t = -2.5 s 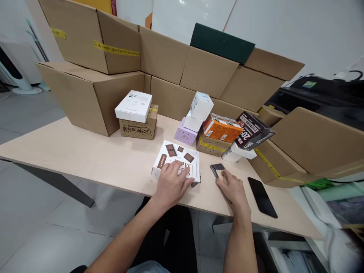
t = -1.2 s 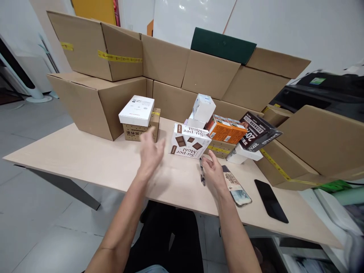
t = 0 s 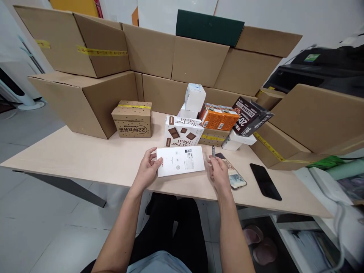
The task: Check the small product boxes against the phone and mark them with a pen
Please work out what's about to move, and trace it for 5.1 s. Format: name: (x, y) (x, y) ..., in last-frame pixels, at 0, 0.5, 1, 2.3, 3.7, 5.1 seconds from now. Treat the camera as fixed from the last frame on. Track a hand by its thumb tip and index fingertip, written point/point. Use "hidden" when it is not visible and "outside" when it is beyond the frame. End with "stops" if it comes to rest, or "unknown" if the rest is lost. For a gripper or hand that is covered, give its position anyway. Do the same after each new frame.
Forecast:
flat white power bank box: (180, 160) (186, 156) (182, 161) (183, 163) (165, 164) (165, 164)
phone in a patterned case: (233, 172) (233, 172) (233, 172) (233, 172) (233, 172) (225, 167)
black and clear pen: hidden (214, 153) hidden hidden (200, 153) (202, 163)
left hand: (163, 157)/(158, 148) (166, 159)/(163, 146) (159, 163)/(163, 161) (156, 170)/(164, 168) (190, 177)/(194, 170) (187, 177)/(192, 172)

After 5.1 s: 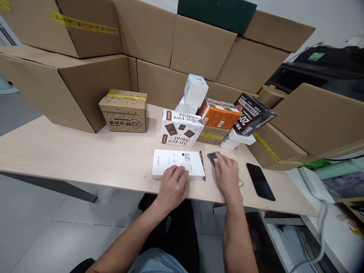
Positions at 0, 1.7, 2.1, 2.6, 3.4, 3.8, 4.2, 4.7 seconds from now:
flat white power bank box: (178, 164) (178, 164) (178, 164) (178, 164) (178, 164) (178, 164) (178, 166) (180, 141)
phone in a patterned case: (222, 167) (179, 187) (178, 187) (178, 187) (233, 168) (226, 170) (234, 177) (234, 177)
left hand: (184, 178)/(189, 173) (190, 187)/(177, 174) (185, 185)/(180, 170) unknown
right hand: (214, 164)/(215, 155) (194, 172)/(171, 172) (193, 172)/(170, 173) (192, 173)/(170, 171) (228, 169)/(235, 162) (221, 171)/(227, 166) (199, 180)/(204, 173) (200, 146)/(205, 140)

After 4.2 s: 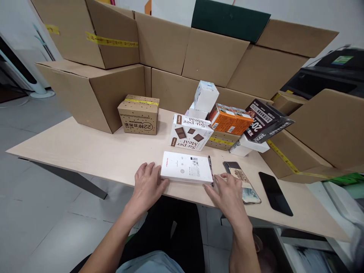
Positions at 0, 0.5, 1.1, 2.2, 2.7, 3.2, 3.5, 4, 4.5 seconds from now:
flat white power bank box: (187, 168) (190, 144) (190, 138) stops
small printed brown carton with yellow tape: (139, 115) (139, 115) (140, 115) (128, 157) (186, 170) (192, 171) (192, 177) (190, 170) (191, 170)
black and clear pen: (211, 168) (211, 168) (214, 155) (210, 175) hidden hidden hidden hidden (222, 159)
left hand: (165, 178)/(162, 167) (174, 146)/(170, 138) (159, 118)/(148, 108) (98, 165)/(96, 148) (161, 189)/(155, 166) (164, 184)/(163, 161) (162, 194)/(159, 169) (161, 193)/(156, 181) (197, 195)/(204, 188)
right hand: (207, 185)/(213, 178) (209, 151)/(214, 144) (211, 156)/(213, 150) (154, 190)/(163, 155) (213, 195)/(211, 178) (228, 195)/(217, 178) (225, 193)/(218, 178) (222, 172)/(220, 168) (222, 168)/(218, 164)

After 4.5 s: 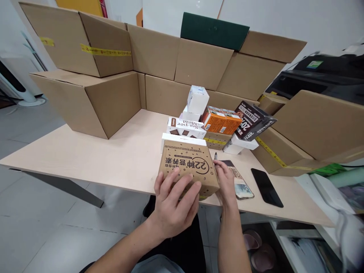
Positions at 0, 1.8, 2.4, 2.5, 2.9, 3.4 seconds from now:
phone in a patterned case: (239, 180) (239, 180) (239, 180) (239, 180) (231, 173) (231, 177)
black and clear pen: (216, 158) (220, 149) hidden hidden hidden hidden
left hand: (193, 192)/(198, 185) (204, 184)/(204, 175) (201, 183)/(202, 174) (202, 183)/(202, 174) stops
right hand: (217, 166)/(212, 162) (201, 147)/(200, 152) (209, 175)/(204, 164) (206, 173)/(201, 165) (224, 172)/(230, 165) (226, 178)/(236, 171)

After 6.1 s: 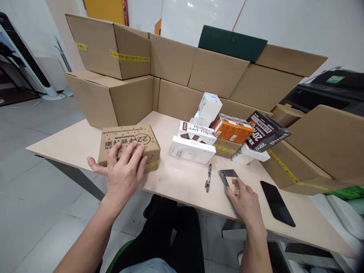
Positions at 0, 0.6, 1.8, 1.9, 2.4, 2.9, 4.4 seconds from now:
flat white power bank box: (192, 150) (192, 150) (182, 162) (183, 160) (190, 159) (188, 161) (182, 168)
black and clear pen: (209, 177) (209, 177) (209, 177) (209, 177) (209, 177) (209, 177) (222, 159)
right hand: (229, 188)/(234, 180) (228, 184)/(234, 180) (202, 168)/(199, 166) (202, 168)/(200, 165) (207, 170)/(206, 160) (211, 171)/(207, 162) (209, 160)/(207, 160)

